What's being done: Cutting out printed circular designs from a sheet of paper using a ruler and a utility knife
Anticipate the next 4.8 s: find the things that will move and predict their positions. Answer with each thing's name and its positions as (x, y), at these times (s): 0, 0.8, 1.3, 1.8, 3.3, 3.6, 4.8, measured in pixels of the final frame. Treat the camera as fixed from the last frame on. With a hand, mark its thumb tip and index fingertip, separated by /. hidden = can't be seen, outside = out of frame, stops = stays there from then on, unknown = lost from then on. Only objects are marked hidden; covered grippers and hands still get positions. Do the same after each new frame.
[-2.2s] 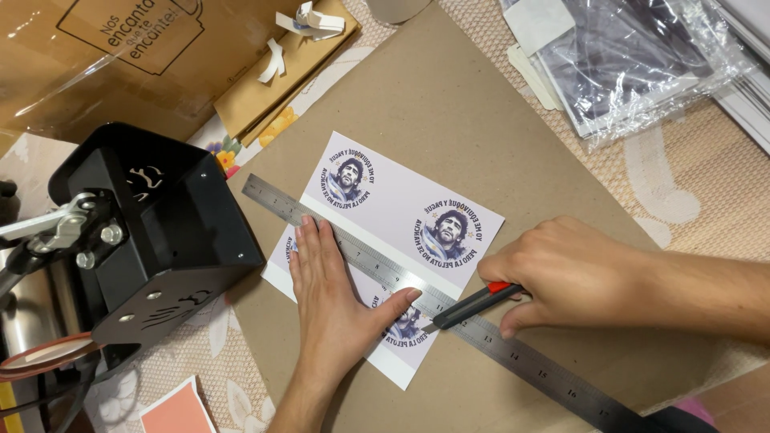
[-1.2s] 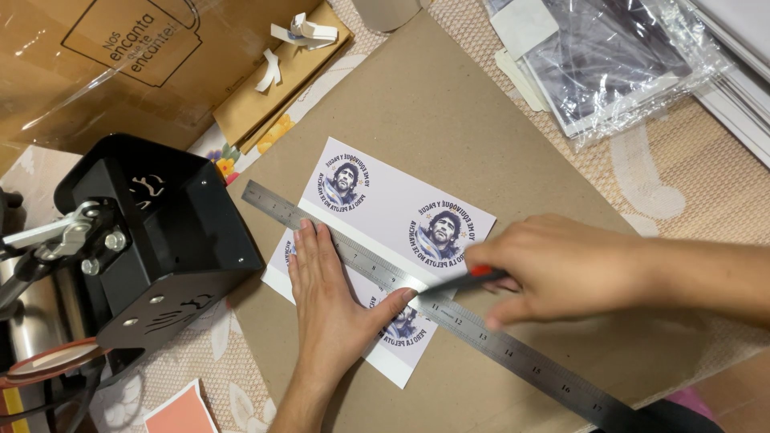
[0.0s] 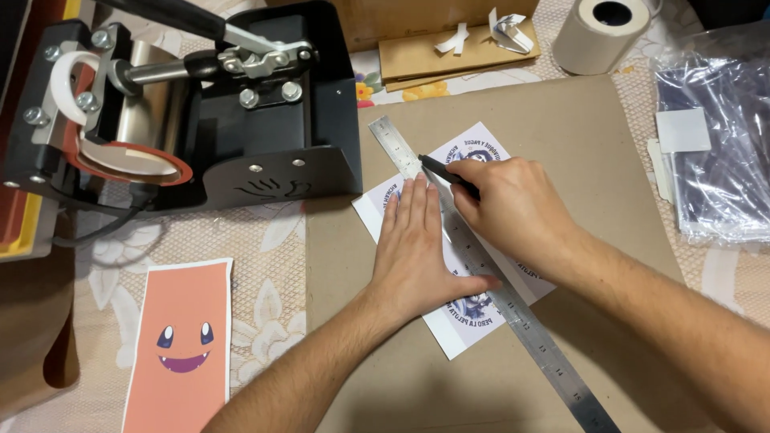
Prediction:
black and red utility knife: (455, 179) (457, 191) (485, 225) (522, 271) (555, 194) (576, 179) outside
paper strip with two round portraits: (479, 150) (479, 150) (479, 150) (479, 150) (513, 213) (517, 203) (557, 182)
left hand: (497, 285)/(430, 185) (500, 286)/(431, 183) (500, 286)/(431, 182) (500, 285)/(431, 183) (495, 284)/(433, 183) (497, 285)/(432, 184) (488, 258)/(429, 173)
right hand: (463, 187)/(449, 168) (469, 204)/(459, 191) (499, 246)/(489, 227) (540, 303)/(523, 272) (537, 243)/(563, 201) (559, 216)/(558, 207) outside

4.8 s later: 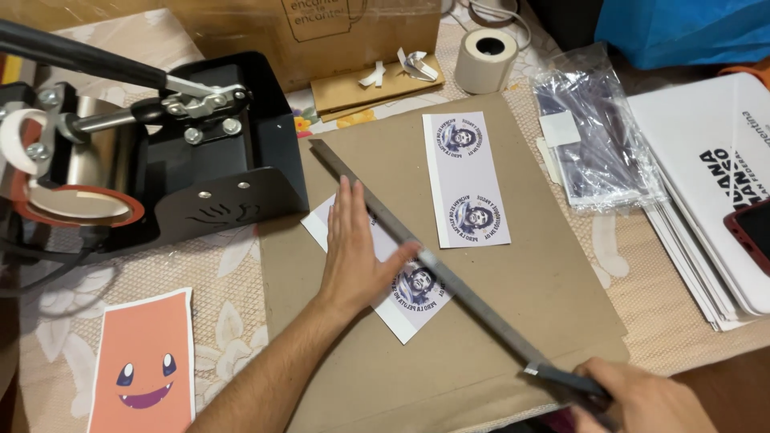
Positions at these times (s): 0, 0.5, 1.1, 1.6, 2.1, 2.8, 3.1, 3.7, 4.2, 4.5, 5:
steel ruler: (431, 262) (456, 254) outside (763, 194) (502, 119) (439, 275) (437, 280) (435, 284) (433, 282) (432, 275) (429, 276)
black and red utility knife: (570, 381) (666, 412) outside (710, 284) (624, 308) (507, 366) (510, 387) (511, 250) (494, 329) (480, 347) (485, 345)
paper strip with two round portraits: (467, 179) (467, 179) (467, 179) (467, 179) (467, 179) (467, 179) (467, 179) (469, 179) (469, 160) stops
paper strip with two round portraits: (383, 259) (383, 259) (386, 259) (413, 253) (398, 257) (397, 252) (394, 252) (381, 257) stops
left hand: (418, 248)/(359, 184) (359, 212)/(358, 215) (387, 263)/(418, 247) (416, 241)/(418, 235) (370, 256)/(362, 254) (436, 262)/(373, 200) (437, 271)/(373, 209) (434, 283)/(367, 218) (430, 284)/(368, 215) stops
right hand: (570, 411)/(578, 393) (664, 395)/(645, 382) (724, 207)/(744, 239) outside/(769, 162) (599, 301)/(599, 259) (514, 375)/(499, 304) (506, 374)/(504, 314) (495, 265)/(492, 218) (481, 317)/(467, 285) (457, 322)/(449, 306) (475, 336)/(449, 315)

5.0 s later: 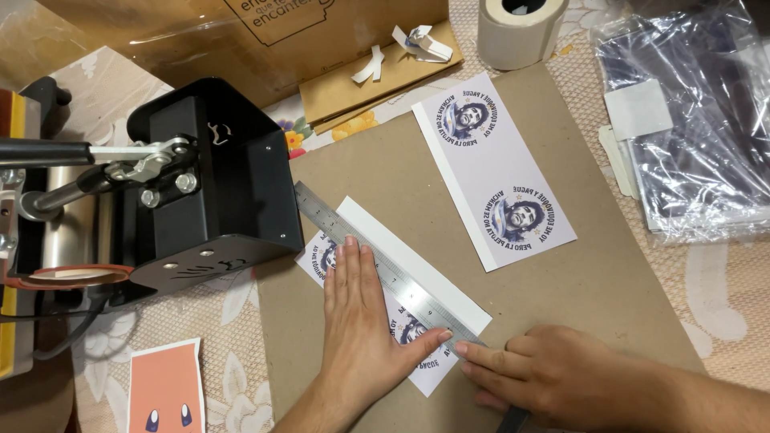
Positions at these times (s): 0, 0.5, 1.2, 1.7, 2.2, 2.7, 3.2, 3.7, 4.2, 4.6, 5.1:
right hand: (500, 405)/(468, 374) (484, 403)/(466, 371) (483, 402)/(468, 372) (482, 401)/(469, 373) (495, 394)/(476, 364) (491, 399)/(484, 357) stops

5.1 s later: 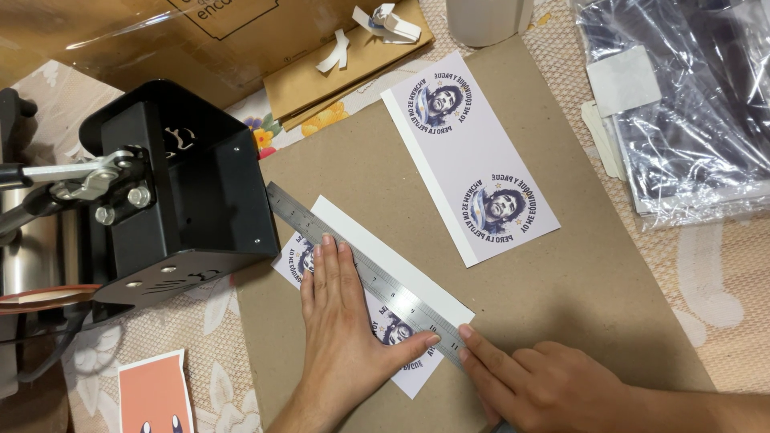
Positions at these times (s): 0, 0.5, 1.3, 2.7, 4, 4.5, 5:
black and red utility knife: hidden hidden (502, 430) (504, 429) (335, 211) (317, 223) (316, 225)
left hand: (434, 340)/(341, 245) (427, 334)/(341, 245) (401, 311)/(324, 244) (402, 309)/(326, 243) (429, 329)/(325, 241) (425, 336)/(321, 243) (425, 339)/(323, 243)
right hand: (478, 393)/(469, 355) (478, 393)/(468, 355) (484, 387)/(468, 354) (482, 388)/(469, 355) (342, 223)/(343, 204) (334, 235)/(329, 223) (336, 241)/(333, 230)

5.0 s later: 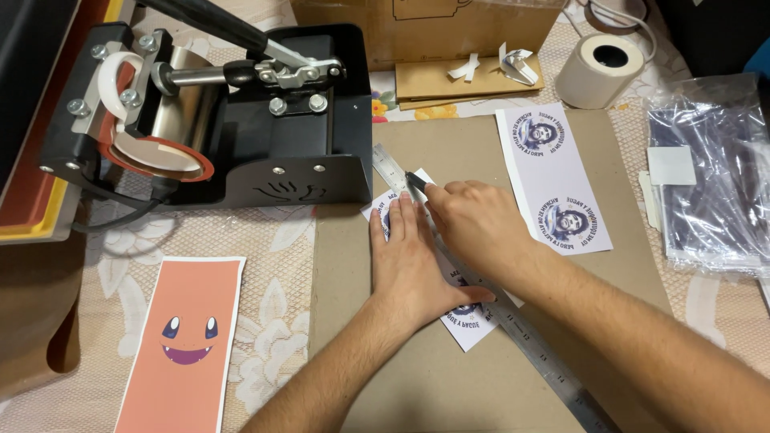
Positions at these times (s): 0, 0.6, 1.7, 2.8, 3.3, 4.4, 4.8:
black and red utility knife: (423, 189) (457, 222) (534, 318) (548, 276) (514, 230) outside (532, 346)
narrow white paper offcut: hidden hidden (473, 237) (473, 237) (478, 240) outside outside
left hand: (499, 303)/(419, 207) (495, 301)/(417, 207) (490, 298)/(414, 202) stops
right hand: (438, 206)/(434, 199) (473, 247)/(467, 235) (597, 377)/(552, 330) (563, 299)/(552, 289) (503, 263)/(506, 251) outside (524, 361)/(540, 316)

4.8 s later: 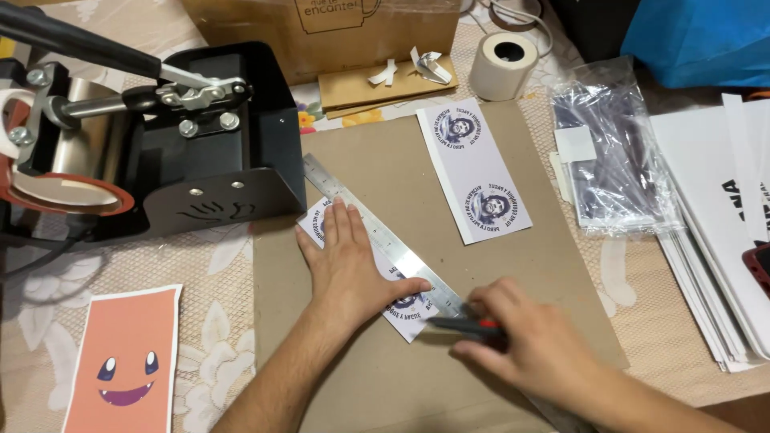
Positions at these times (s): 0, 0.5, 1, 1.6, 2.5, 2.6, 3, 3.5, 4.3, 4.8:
steel ruler: (443, 297) (458, 265) (463, 265) (469, 263) (480, 264) stops
black and red utility knife: (472, 327) (455, 289) (479, 281) (496, 276) (559, 292) (539, 293) (504, 313) (500, 313) (564, 234) (545, 220)
paper strip with two round portraits: (474, 168) (474, 168) (474, 168) (474, 168) (474, 168) (474, 168) (467, 172) (476, 182) (414, 169) (404, 199)
paper strip with two round portraits: (373, 265) (376, 260) (377, 252) (375, 218) (590, 138) stops
left hand: (430, 288)/(349, 206) (387, 352)/(389, 329) (396, 311)/(386, 294) (364, 280)/(369, 261) (556, 163)/(548, 164) (524, 134)/(494, 156) (420, 117)/(404, 107) (436, 124)/(423, 101) (365, 188)/(341, 166) (350, 226)/(328, 195)
right hand: (466, 342)/(476, 297) (472, 305)/(465, 269) (480, 288)/(474, 271) (490, 281)/(487, 270) (537, 283)/(533, 295) (518, 283)/(522, 294) (487, 296)/(499, 306) (486, 295)/(497, 305) (516, 250)/(526, 230) (491, 241)/(494, 237)

